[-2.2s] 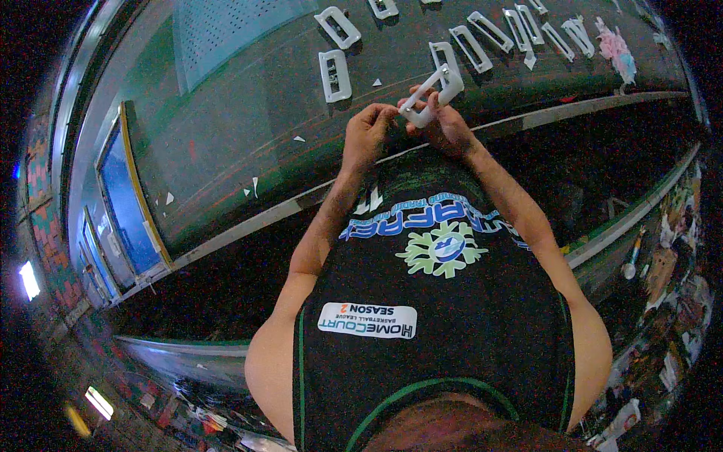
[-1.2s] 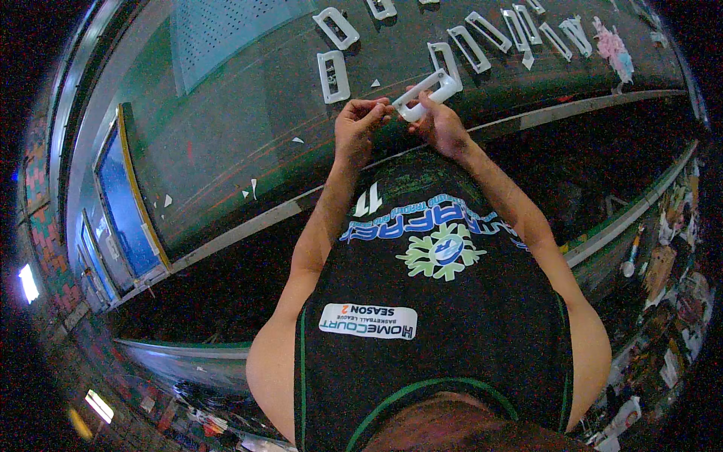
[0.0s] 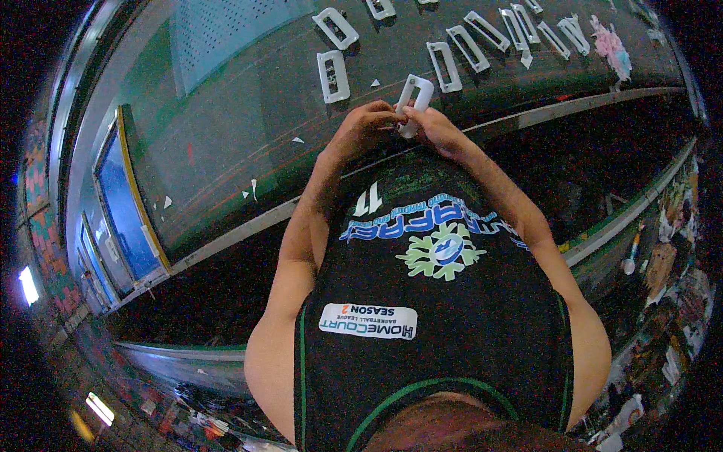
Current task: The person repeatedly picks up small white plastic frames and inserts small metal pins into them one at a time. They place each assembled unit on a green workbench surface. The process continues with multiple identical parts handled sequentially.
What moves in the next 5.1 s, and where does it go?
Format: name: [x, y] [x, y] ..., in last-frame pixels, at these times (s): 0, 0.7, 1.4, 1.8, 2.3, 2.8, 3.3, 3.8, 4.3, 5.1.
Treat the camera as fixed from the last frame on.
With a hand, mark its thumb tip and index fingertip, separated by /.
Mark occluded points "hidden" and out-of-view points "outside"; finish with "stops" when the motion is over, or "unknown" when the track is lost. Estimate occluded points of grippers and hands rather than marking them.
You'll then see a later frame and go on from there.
white plastic handle frame: [413, 105] [411, 102] [408, 105] [409, 105] [414, 94] [407, 89] [396, 68] [403, 64] stops
white plastic handle frame: [333, 76] [333, 76] [333, 76] [333, 76] [333, 76] [333, 76] [335, 74] [386, 82] [421, 85] [414, 88]
left hand: [391, 131]/[403, 123] [389, 130]/[397, 122] [389, 126]/[394, 103] [392, 123]/[391, 102] [387, 135]/[395, 113] [386, 126]/[389, 110] [331, 85]/[320, 83] [376, 101]/[370, 92] [349, 81]/[324, 63] [330, 76]/[331, 66]
right hand: [405, 105]/[396, 114] [405, 103]/[396, 111] [404, 105]/[395, 114] [404, 107]/[395, 115] [408, 99]/[400, 108] [401, 100]/[396, 104] [401, 73]/[406, 59] [403, 84]/[398, 80] [422, 77]/[408, 81] [415, 81]/[403, 87]

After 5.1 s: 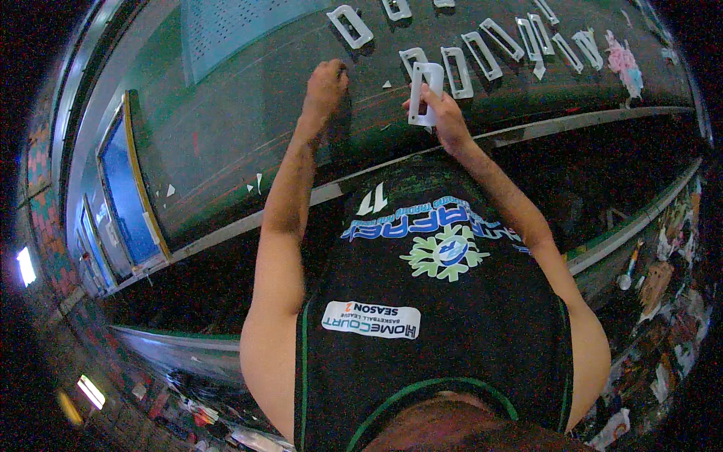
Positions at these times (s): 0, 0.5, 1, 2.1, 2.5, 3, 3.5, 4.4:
white plastic handle frame: [425, 94] [419, 98] [409, 110] [406, 112] [413, 113] [409, 114] [406, 112] [416, 119]
small metal pins and washers: [341, 70] [353, 89] [382, 87] [377, 100] [375, 101] [381, 107] [382, 104] [384, 98]
left hand: [341, 77]/[342, 66] [350, 82]/[355, 80] [383, 87]/[388, 83] [385, 99]/[376, 90] [371, 95]/[377, 86] [392, 102]/[392, 97] [397, 102]/[389, 97] [384, 98]/[389, 95]
right hand: [425, 87]/[413, 92] [418, 91]/[404, 97] [409, 100]/[397, 107] [407, 103]/[394, 89] [414, 97]/[402, 90] [407, 104]/[402, 100] [403, 110]/[402, 96] [421, 93]/[401, 103]

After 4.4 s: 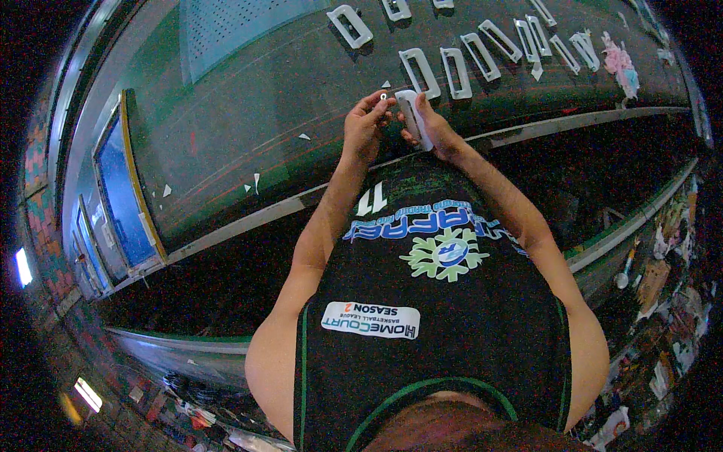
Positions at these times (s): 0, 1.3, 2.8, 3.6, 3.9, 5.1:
white plastic handle frame: [413, 120] [414, 119] [412, 121] [413, 114] [413, 117] [418, 97]
left hand: [382, 99]/[387, 95] [398, 102]/[394, 96] [378, 95]/[371, 76] [392, 97]/[386, 86] [393, 107]/[392, 98] [365, 99]/[376, 98]
right hand: [419, 93]/[399, 104] [421, 91]/[394, 108] [422, 93]/[392, 109] [428, 84]/[392, 102] [424, 85]/[394, 103] [407, 109]/[405, 90]

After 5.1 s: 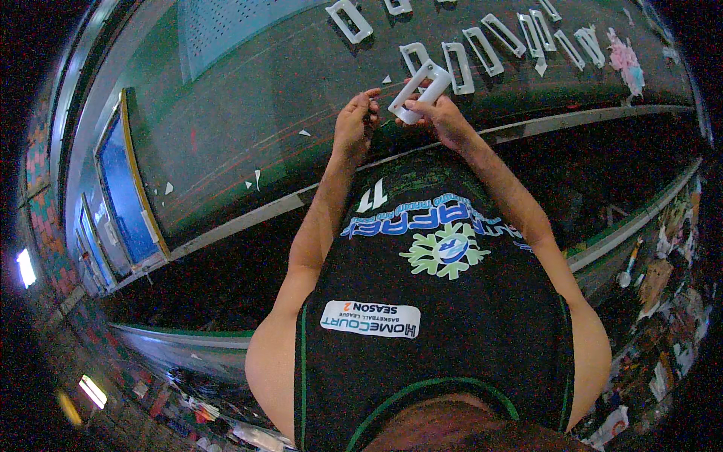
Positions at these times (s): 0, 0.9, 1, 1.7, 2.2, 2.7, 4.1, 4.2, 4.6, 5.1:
left hand: [366, 95]/[378, 94] [380, 99]/[391, 101] [381, 99]/[392, 102] [380, 98]/[385, 99] [382, 106]/[383, 101] [366, 105]/[371, 106] [388, 128]/[405, 107] [387, 129]/[405, 110] [387, 124]/[404, 107] [386, 123]/[398, 109]
right hand: [408, 104]/[406, 86] [407, 108]/[401, 93] [406, 106]/[399, 93] [405, 103]/[398, 96] [407, 95]/[396, 89] [412, 86]/[404, 78] [405, 93]/[407, 84] stops

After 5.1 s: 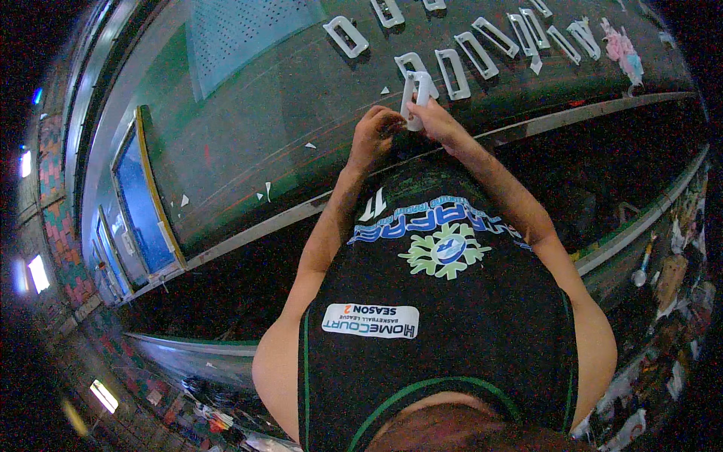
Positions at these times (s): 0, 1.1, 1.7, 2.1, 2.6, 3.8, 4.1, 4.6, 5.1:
white plastic handle frame: [416, 101] [415, 100] [415, 104] [415, 101] [413, 102] [415, 103] [409, 105] [406, 92] [384, 79]
left hand: [391, 133]/[401, 118] [397, 131]/[405, 116] [399, 137]/[411, 120] [402, 131]/[407, 115] [394, 121]/[393, 105] [397, 137]/[404, 122] [393, 148]/[403, 125] [386, 107]/[387, 97] [355, 43]/[346, 51]
right hand: [406, 102]/[408, 94] [407, 102]/[407, 96] [406, 107]/[407, 102] [406, 103]/[406, 99] [406, 105]/[405, 103] [409, 109]/[411, 99] [404, 111]/[405, 103] [400, 101]/[403, 98] [399, 89]/[402, 76]

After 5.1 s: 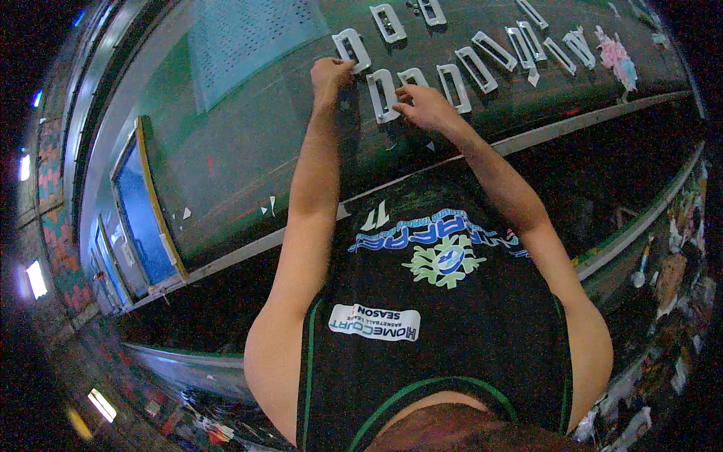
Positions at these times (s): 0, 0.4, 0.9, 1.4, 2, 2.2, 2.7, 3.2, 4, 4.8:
white plastic handle frame: [351, 51] [416, 76] [434, 107] [425, 112] [427, 116] [419, 116] [426, 113] [413, 118] stops
small metal pins and washers: hidden [354, 45] [360, 43] [337, 49] [311, 58] [316, 55] [349, 51] [389, 112] [389, 118] [395, 111]
left hand: [353, 59]/[344, 67] [403, 93]/[398, 92] [364, 48]/[352, 36] [349, 63]/[346, 53] [309, 48]/[314, 48] [314, 43]/[322, 45] [356, 48]/[351, 54] [380, 98]/[392, 101] [386, 104]/[393, 98] [398, 110]/[394, 104]
right hand: [396, 105]/[399, 92] [415, 78]/[415, 72] [435, 106]/[430, 103] [425, 111]/[419, 109] [424, 115]/[419, 114] [418, 115]/[414, 113] [424, 111]/[419, 107] [416, 119]/[413, 116] [418, 118]/[418, 114] [414, 124]/[409, 102]

